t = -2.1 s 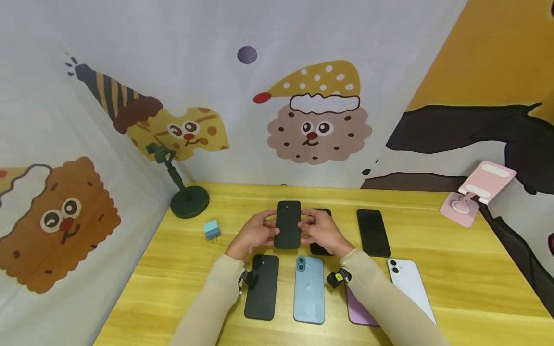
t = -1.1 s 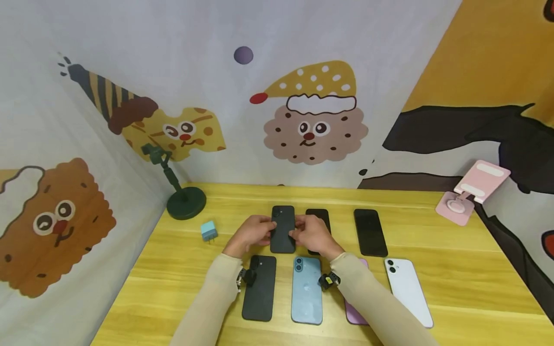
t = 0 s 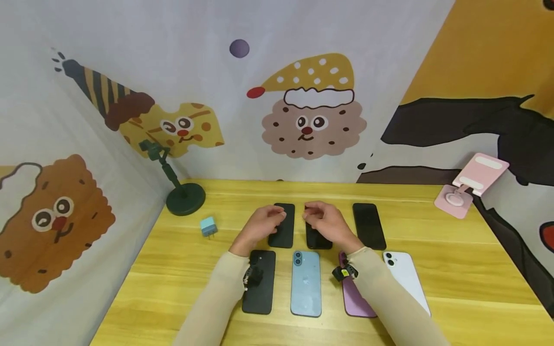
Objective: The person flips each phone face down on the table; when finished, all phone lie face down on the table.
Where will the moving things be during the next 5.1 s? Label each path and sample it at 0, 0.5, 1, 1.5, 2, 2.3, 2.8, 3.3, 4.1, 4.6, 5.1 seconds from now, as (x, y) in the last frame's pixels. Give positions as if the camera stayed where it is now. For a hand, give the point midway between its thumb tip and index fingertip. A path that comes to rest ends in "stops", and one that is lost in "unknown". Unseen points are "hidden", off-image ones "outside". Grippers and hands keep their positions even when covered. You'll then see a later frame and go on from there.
black phone: (319, 226) (319, 226) (318, 226) (318, 224) (320, 222) (322, 222) (327, 223) (330, 223) (327, 220) stops
left hand: (286, 212) (306, 212) (311, 215) (311, 213) (315, 213) (324, 215) (330, 218) (327, 218) (320, 217) stops
right hand: (306, 211) (325, 209) (330, 214) (329, 214) (329, 214) (328, 214) (328, 211) (334, 211) stops

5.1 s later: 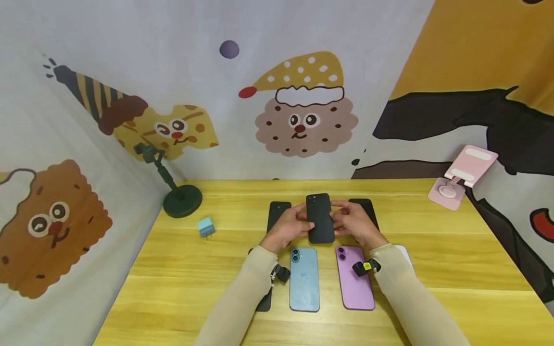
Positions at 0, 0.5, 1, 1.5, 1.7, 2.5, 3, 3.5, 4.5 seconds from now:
left hand: (314, 215) (313, 217) (312, 218) (318, 214) (326, 211) (353, 215) (360, 216) (358, 213) (366, 213)
right hand: (332, 209) (331, 212) (331, 214) (335, 210) (340, 207) (365, 205) (373, 207) (373, 206) (366, 205)

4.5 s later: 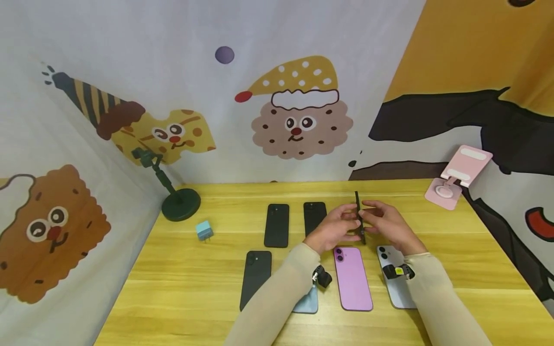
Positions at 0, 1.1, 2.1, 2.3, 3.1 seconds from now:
right hand: (363, 206) (375, 203) (374, 208) stops

